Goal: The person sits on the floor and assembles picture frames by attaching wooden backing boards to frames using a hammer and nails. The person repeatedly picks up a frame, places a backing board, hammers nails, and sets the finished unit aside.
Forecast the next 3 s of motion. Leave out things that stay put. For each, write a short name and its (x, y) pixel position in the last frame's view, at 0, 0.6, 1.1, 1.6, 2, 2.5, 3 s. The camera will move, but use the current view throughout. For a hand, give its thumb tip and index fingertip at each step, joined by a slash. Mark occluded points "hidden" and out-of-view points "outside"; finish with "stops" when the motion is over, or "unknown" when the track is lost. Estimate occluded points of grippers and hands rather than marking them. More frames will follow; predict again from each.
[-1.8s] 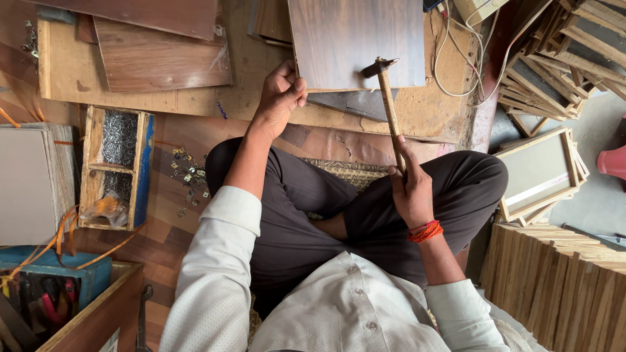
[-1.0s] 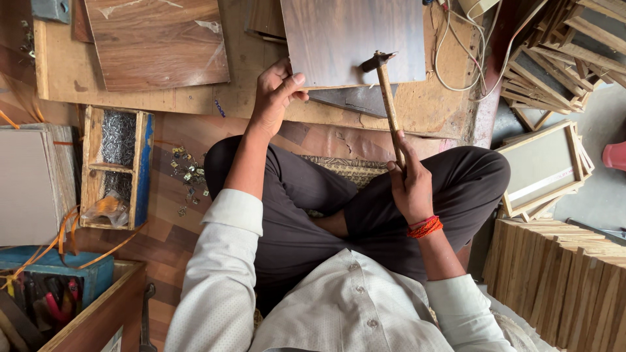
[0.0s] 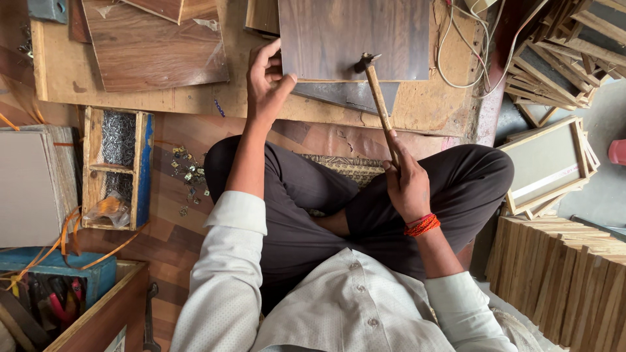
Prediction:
left hand: (292, 75)/(280, 40) (304, 76)/(281, 34) (301, 70)/(289, 50) (294, 74)/(294, 61) (297, 77)/(292, 57) stops

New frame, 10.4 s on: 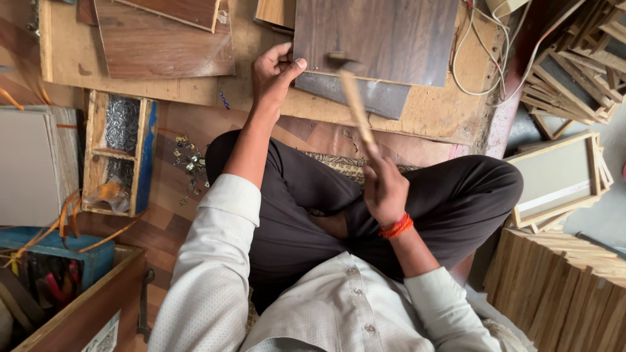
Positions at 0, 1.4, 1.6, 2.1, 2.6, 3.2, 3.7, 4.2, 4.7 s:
wooden-handled hammer: (358, 112) (357, 107) (358, 106) (358, 110) (360, 111) (356, 102) (368, 100) (391, 107) (359, 105)
left hand: (305, 60)/(298, 43) (127, 121)/(125, 115) (127, 122)/(125, 116) (133, 90)/(127, 90) (311, 67)/(308, 65) (318, 70)/(313, 65) (315, 69)/(311, 67) (301, 62)/(307, 46) (300, 64)/(305, 45)
right hand: (367, 163)/(369, 141) (366, 161)/(370, 140) (367, 160)/(372, 141) (367, 162)/(373, 142) (372, 163)/(376, 140) (373, 160)/(375, 133) (384, 163)/(388, 135) (387, 158)/(390, 134) (382, 165)/(379, 138)

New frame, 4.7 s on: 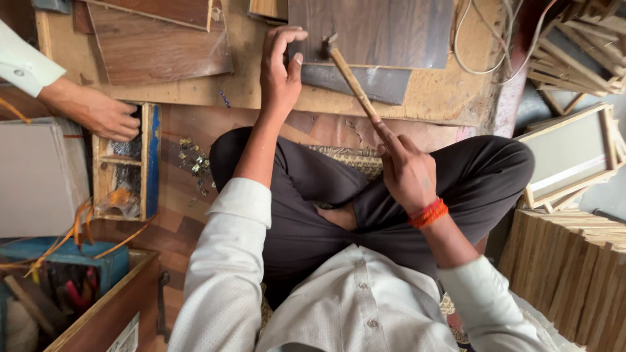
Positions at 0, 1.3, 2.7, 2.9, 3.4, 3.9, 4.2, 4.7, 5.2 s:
wooden-handled hammer: (359, 93) (446, 235) (354, 174) (372, 153) (516, 104) (470, 132) (451, 131) (402, 106) (388, 106)
frame with dark walnut backing board: (370, 27) (370, 18) (355, 1) stops
left hand: (297, 57)/(300, 37) (327, 68)/(288, 32) unknown
right hand: (386, 153)/(382, 125) (429, 285)/(447, 259) (361, 231)/(370, 199) (377, 217)/(389, 185) (486, 166)/(512, 131) (461, 182)/(477, 150) (433, 190)/(458, 158) (411, 170)/(423, 141) (407, 168)/(415, 139)

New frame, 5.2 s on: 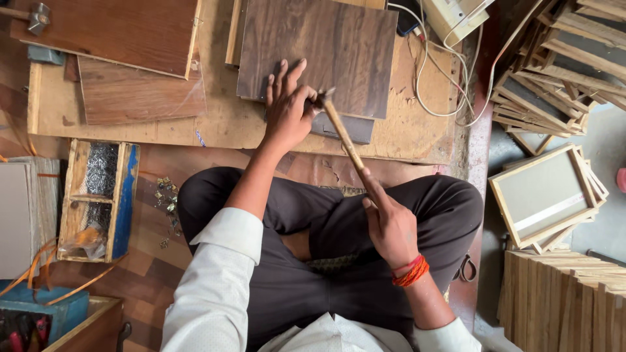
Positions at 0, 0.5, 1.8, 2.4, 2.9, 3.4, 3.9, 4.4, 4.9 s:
wooden-handled hammer: (345, 140) (355, 130) (344, 258) (353, 278) stops
frame with dark walnut backing board: (317, 56) (317, 56) (317, 56) (321, 65) (299, 72) (291, 72) stops
left hand: (317, 106)/(313, 103) (301, 104)/(312, 75) (284, 123)/(284, 108) (248, 91)/(240, 81) (223, 109)/(214, 86) (109, 184)/(110, 168) (100, 166)/(96, 169) (236, 84)/(235, 80) (326, 95)/(326, 91)
right hand: (371, 201)/(374, 171) (377, 201)/(382, 177) (384, 299)/(375, 271) (378, 138)/(377, 119) (298, 175)/(292, 141) (335, 146)/(341, 126) (335, 128)/(340, 110) (330, 120)/(333, 108) (343, 141)/(345, 116)

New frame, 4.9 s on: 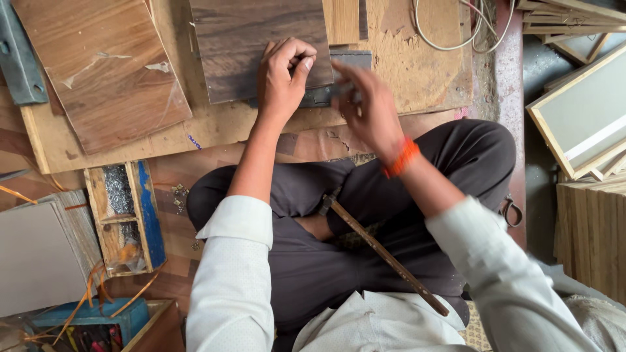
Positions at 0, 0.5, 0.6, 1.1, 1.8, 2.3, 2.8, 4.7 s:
wooden-handled hammer: (381, 251) (379, 236) (385, 202) (366, 104) (375, 99) (383, 93) (359, 101) (362, 224)
frame with dark walnut backing board: (259, 44) (259, 44) (259, 44) (259, 44) (259, 44) (259, 44) (259, 44) (277, 54)
left hand: (311, 58)/(309, 54) (328, 71)/(323, 67) (328, 73)/(324, 68) (326, 72)/(321, 71) (319, 74)/(321, 44) (320, 73)/(320, 37) (319, 74)/(319, 24) unknown
right hand: (340, 107)/(335, 78) (382, 256)/(372, 205) (390, 233)/(389, 182) (383, 158)/(385, 119) (385, 155)/(386, 119) (390, 152)/(397, 121) (380, 158)/(380, 126) (350, 105)/(353, 88)

